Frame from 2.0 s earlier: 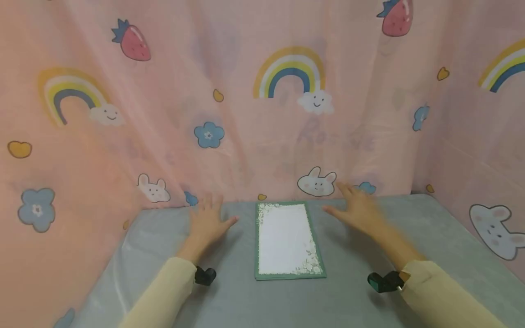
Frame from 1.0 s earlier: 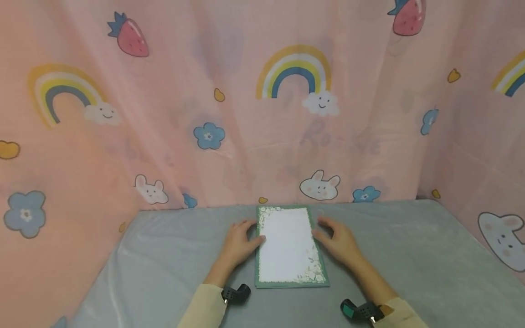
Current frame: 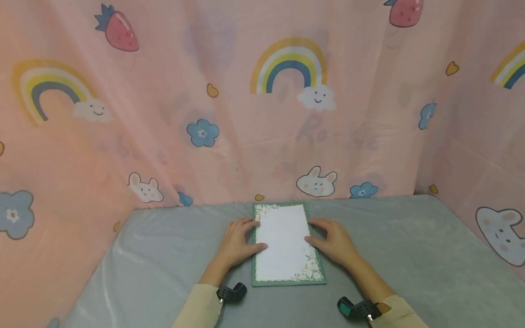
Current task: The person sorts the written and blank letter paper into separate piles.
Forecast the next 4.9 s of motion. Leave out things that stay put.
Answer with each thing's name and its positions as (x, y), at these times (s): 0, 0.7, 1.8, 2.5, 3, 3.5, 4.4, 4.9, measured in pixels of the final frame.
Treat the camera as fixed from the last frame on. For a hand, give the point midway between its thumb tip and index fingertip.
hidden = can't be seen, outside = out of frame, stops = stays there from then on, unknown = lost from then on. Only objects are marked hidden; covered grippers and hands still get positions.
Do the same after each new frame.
left hand: (271, 232) (270, 233) (270, 232) (265, 228) (263, 225) (263, 225) (265, 230) (267, 230)

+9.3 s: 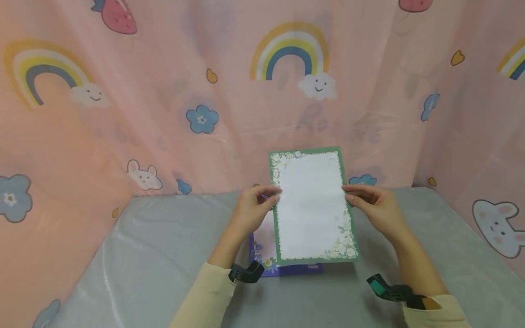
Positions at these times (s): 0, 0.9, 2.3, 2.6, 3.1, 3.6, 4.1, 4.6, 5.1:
green-bordered floral letter paper: (311, 204) (340, 197) (348, 213) (349, 218) (347, 224) stops
left hand: (288, 194) (312, 188) (323, 208) (325, 212) (325, 216) (327, 221) stops
right hand: (351, 192) (381, 184) (380, 199) (379, 204) (375, 212) (374, 215) (373, 217) stops

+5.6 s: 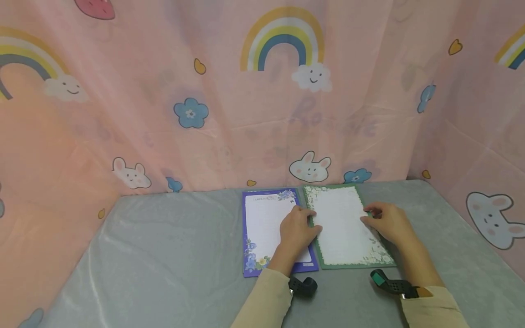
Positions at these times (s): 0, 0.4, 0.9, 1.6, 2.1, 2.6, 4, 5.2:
left hand: (325, 220) (325, 219) (324, 220) (325, 218) (322, 210) (303, 204) (256, 220) (257, 224)
right hand: (368, 214) (369, 215) (369, 215) (366, 214) (337, 206) (309, 218) (308, 221) (308, 222)

